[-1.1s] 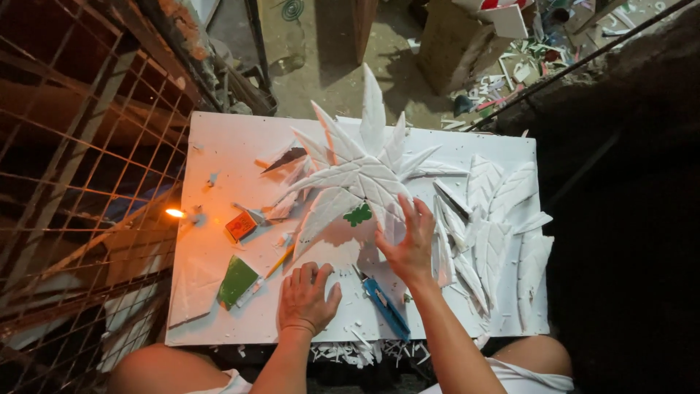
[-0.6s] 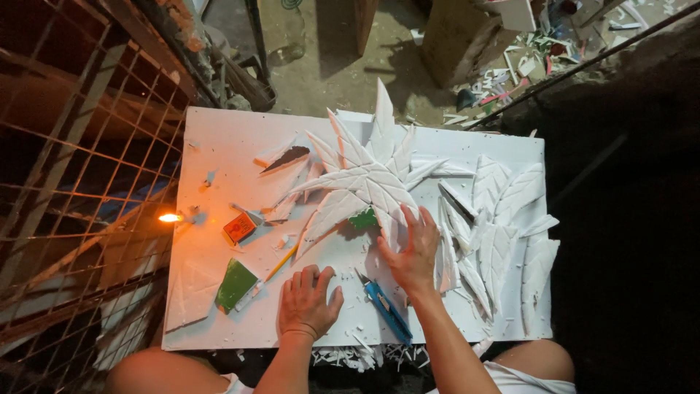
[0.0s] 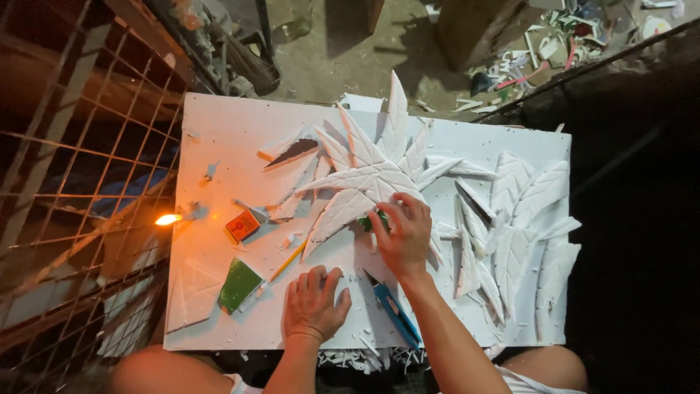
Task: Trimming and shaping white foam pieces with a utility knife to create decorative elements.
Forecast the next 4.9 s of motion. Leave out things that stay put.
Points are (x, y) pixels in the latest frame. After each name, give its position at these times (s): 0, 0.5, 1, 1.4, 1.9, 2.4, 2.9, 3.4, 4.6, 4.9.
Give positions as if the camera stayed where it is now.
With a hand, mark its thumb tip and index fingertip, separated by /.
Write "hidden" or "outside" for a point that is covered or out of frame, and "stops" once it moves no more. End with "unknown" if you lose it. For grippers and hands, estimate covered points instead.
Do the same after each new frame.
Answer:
narrow foam piece with dark brown side: (475, 202) (475, 202) (475, 202) (475, 202) (475, 202) (475, 202) (475, 202) (475, 202) (492, 216) (489, 246)
left hand: (343, 291)/(334, 274) (342, 291)/(334, 273) (342, 292)/(334, 274) (343, 293)/(335, 273) (344, 293)/(336, 273) (345, 294)/(337, 272) (348, 292)/(338, 269) (349, 293)/(340, 270) (343, 280)/(341, 264) (344, 240)/(333, 209)
right hand: (373, 216)/(378, 207) (369, 213)/(376, 205) (353, 193)/(368, 158) (347, 195)/(360, 157) (388, 213)/(386, 207) (376, 228)/(374, 228) (381, 227)/(382, 227) (380, 229)/(380, 225) (492, 225)/(502, 215) (478, 246)/(502, 233)

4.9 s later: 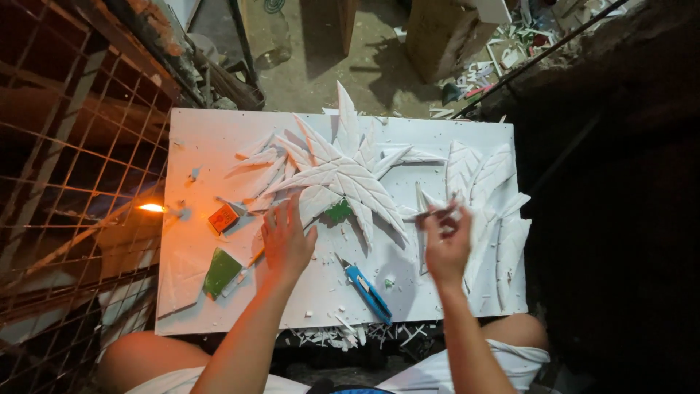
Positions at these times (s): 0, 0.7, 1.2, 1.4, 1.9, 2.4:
white foam leaf assembly with green center: (338, 175) (340, 164) (341, 167) (336, 164) (331, 162) (334, 168)
narrow foam piece with dark brown side: (435, 216) (351, 227) (349, 226) (346, 239) (400, 253) (406, 249)
right hand: (426, 216)/(446, 203) (353, 246)/(361, 245) (348, 242)/(355, 241) (354, 258)/(356, 253) (421, 269)/(427, 256) (414, 274)/(414, 261)

